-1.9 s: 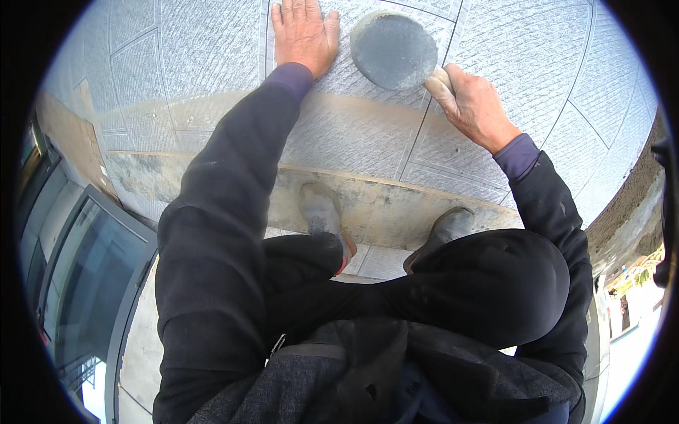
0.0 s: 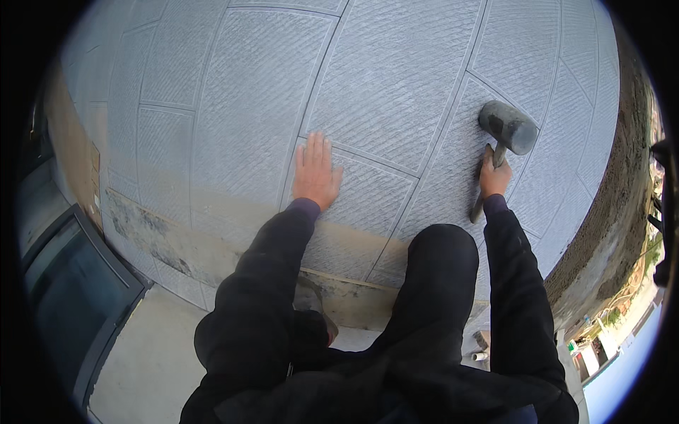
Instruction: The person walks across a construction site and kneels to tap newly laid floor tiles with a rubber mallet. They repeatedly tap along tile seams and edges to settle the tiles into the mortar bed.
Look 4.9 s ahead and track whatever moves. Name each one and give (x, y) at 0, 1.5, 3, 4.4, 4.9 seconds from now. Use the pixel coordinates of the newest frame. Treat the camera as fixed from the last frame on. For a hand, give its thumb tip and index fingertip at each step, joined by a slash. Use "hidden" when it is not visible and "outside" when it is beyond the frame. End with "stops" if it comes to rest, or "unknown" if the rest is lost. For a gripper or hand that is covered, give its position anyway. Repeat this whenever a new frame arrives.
rubber mallet with wooden handle: (505, 136) outside (484, 126) (499, 214) outside
left hand: (340, 171)/(326, 142) (356, 150)/(325, 128) (349, 174)/(320, 154) outside outside
right hand: (486, 148)/(488, 157) outside (474, 153)/(481, 160) (482, 244)/(493, 248) outside

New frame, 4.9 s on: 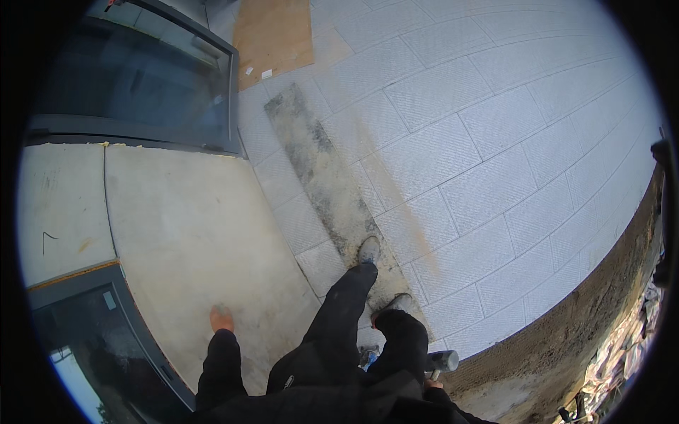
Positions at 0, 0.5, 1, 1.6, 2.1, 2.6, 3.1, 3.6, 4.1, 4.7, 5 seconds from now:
rubber mallet with wooden handle: (440, 363) (423, 339) (365, 165) (323, 32) (267, 21) (238, 24) (263, 51) (276, 71) hidden hidden hidden
long dirty plank with footprints: (334, 191) (334, 191) (334, 191) (334, 191) (334, 191) (334, 191) (334, 191) (334, 191) (329, 123) (327, 106) (335, 96)
left hand: (226, 307)/(215, 305) (197, 287)/(196, 297) (161, 230)/(167, 236) (170, 65)/(172, 71) outside outside outside/(323, 2) (320, 66)/(322, 67) (315, 74)/(315, 74) (318, 66)/(318, 67) (338, 54)/(338, 53)
right hand: (422, 375)/(430, 384) (404, 358)/(418, 364) (359, 204)/(382, 218) (307, 66)/(318, 82) (257, 37)/(255, 48) (236, 31)/(229, 34) (261, 48)/(255, 48) (267, 62)/(263, 63) (290, 98)/(287, 100) (294, 101)/(302, 106) (319, 99)/(320, 101)

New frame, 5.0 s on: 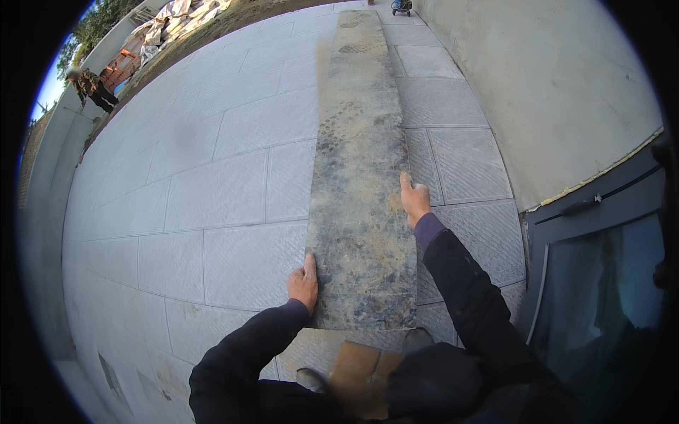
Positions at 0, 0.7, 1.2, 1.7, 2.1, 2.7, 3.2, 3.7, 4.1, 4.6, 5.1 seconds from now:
rubber mallet with wooden handle: hidden (468, 364) (475, 354) (480, 346) (483, 340) (486, 324) hidden hidden hidden outside (328, 8)
long dirty plank with footprints: (361, 143) (239, 193) (228, 196) (256, 70) stops
left hand: (309, 256)/(315, 278) (211, 317)/(224, 330) (209, 310)/(219, 320) (215, 306)/(214, 313) (254, 317)/(252, 309) outside/(203, 417) unknown
right hand: (400, 173)/(403, 191) (276, 228)/(290, 244) (258, 253)/(273, 250) (458, 336)/(462, 336) (474, 360)/(484, 358) (484, 347)/(489, 363) unknown

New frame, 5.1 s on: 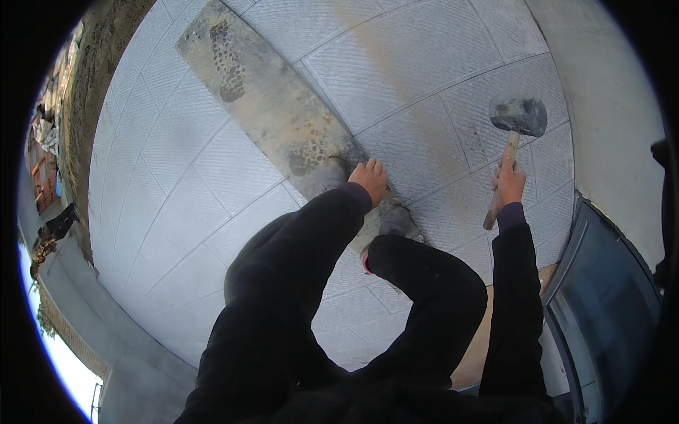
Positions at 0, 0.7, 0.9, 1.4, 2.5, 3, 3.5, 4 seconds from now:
rubber mallet with wooden handle: (517, 124) (507, 60) (509, 82) (503, 95) (508, 100) (515, 110) (523, 114) (458, 104)
left hand: (383, 193)/(381, 168) (411, 109)/(401, 88) (412, 113)/(404, 91) (391, 136)/(372, 120) (389, 151)/(370, 136) (373, 167)/(359, 152) (387, 164)/(366, 145) (396, 173)/(373, 152)
right hand: (506, 150)/(498, 164) (498, 82)/(492, 88) (500, 100)/(494, 106) (494, 114)/(488, 120) (495, 117)/(488, 122) (500, 127)/(504, 135) (506, 129)/(508, 140) (456, 129)/(454, 138)

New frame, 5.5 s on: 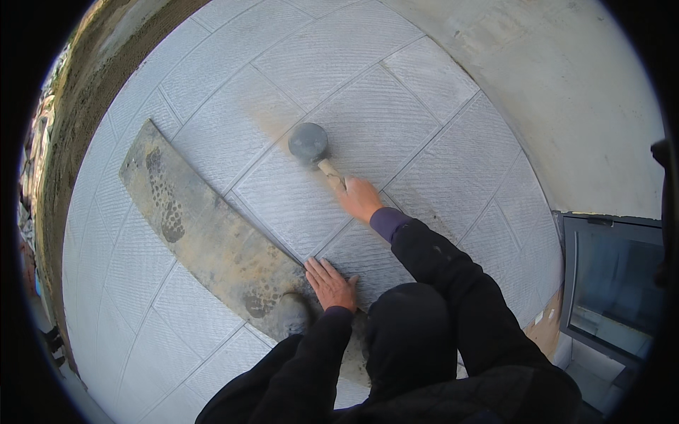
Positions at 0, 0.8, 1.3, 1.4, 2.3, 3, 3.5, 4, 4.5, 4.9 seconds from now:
rubber mallet with wooden handle: (312, 148) (362, 89) (341, 98) (340, 93) (417, 157) (437, 166) (443, 167) (436, 151) (399, 2) (401, 8)
left hand: (356, 276)/(320, 261) (359, 273)/(323, 257) (351, 267)/(315, 253) (349, 270)/(313, 256) (287, 249)/(253, 230) (290, 123)/(266, 110) (317, 92)/(300, 77) (304, 91)/(288, 77) (296, 96)/(279, 83) (299, 95)/(284, 82)
right hand: (333, 182)/(347, 188) (373, 116)/(378, 133) (353, 123)/(365, 136) (349, 124)/(361, 135) (416, 191)/(424, 198) (434, 188)/(442, 187) (438, 182)/(445, 185) (429, 166)/(436, 178) (403, 18)/(402, 29) (403, 23)/(404, 34)

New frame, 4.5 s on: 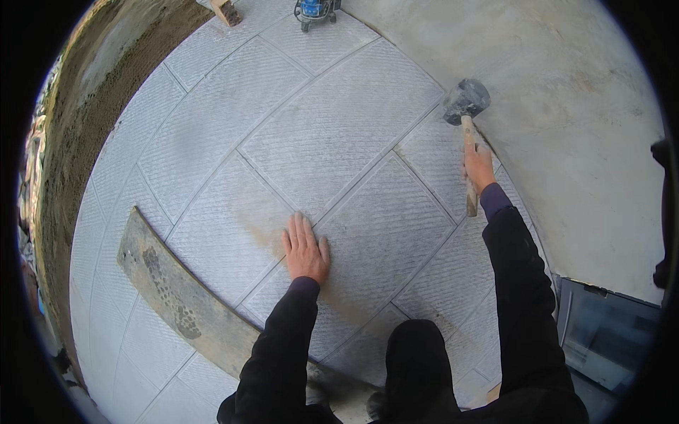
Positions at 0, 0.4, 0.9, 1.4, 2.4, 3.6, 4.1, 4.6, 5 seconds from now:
rubber mallet with wooden handle: (467, 108) (463, 100) (454, 100) (438, 101) (479, 263) (486, 294) (445, 351) outside outside
left hand: (326, 238)/(307, 218) (330, 235)/(312, 214) (327, 237)/(310, 216) (323, 238)/(305, 218) (322, 258)/(302, 236) outside outside outside outside
right hand: (468, 137)/(462, 152) (461, 125)/(459, 139) (457, 125)/(457, 140) (446, 133)/(445, 147) (461, 291)/(464, 291) (466, 314)/(474, 310) (418, 356)/(431, 342) outside/(356, 420) outside

